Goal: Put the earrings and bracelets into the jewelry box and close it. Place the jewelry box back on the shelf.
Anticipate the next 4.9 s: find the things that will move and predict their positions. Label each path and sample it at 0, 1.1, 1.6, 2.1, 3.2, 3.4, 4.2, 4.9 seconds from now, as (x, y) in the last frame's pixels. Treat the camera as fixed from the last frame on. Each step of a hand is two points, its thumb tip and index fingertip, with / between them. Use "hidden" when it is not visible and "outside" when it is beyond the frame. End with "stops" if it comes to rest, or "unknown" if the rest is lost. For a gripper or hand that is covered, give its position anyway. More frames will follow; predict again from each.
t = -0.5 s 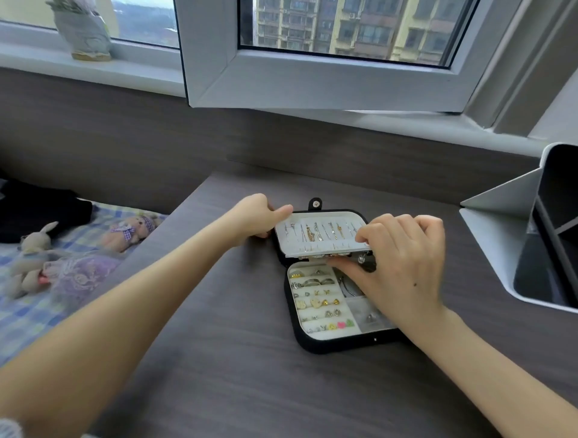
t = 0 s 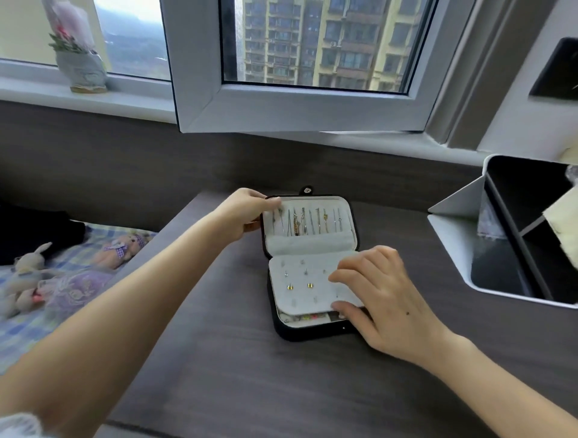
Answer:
black jewelry box: (313, 269) (320, 269) (334, 294) (330, 292) (332, 271) (332, 271) (330, 269) (334, 275)
left hand: (283, 199)/(278, 208) (285, 192)/(286, 183) (303, 285)/(304, 251) (301, 329)/(306, 308) (316, 293)/(317, 267) (317, 294)/(320, 266) (341, 300)/(323, 276) (300, 255)/(274, 284)
right hand: (332, 295)/(332, 276) (346, 319)/(346, 321) (386, 292)/(383, 299) (365, 319)/(365, 303) (344, 293)/(341, 268) (319, 310)/(333, 258) (327, 306)/(333, 257) (338, 308)/(370, 238)

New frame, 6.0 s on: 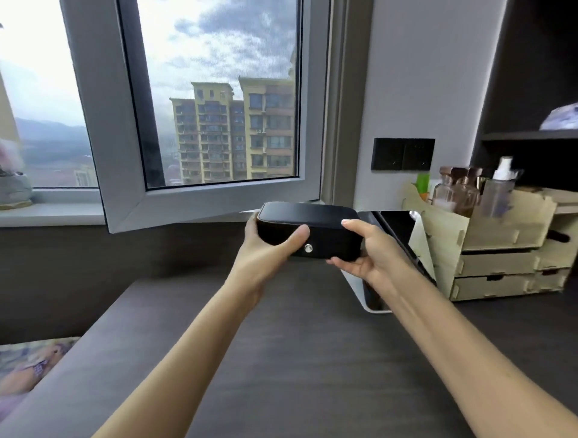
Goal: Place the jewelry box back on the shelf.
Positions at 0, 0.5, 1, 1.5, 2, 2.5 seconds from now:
black jewelry box: (309, 229) (348, 148) (429, 73) (546, 95) (552, 111) (550, 93)
left hand: (302, 223)/(274, 210) (345, 147)/(310, 146) (428, 70)/(393, 81) (532, 100)/(502, 102) (535, 116)/(511, 114) (511, 109)/(489, 108)
right hand: (335, 225)/(338, 230) (373, 137)/(372, 145) (457, 59)/(459, 69) (569, 86)/(569, 95) (568, 101)/(572, 116) (557, 77)/outside

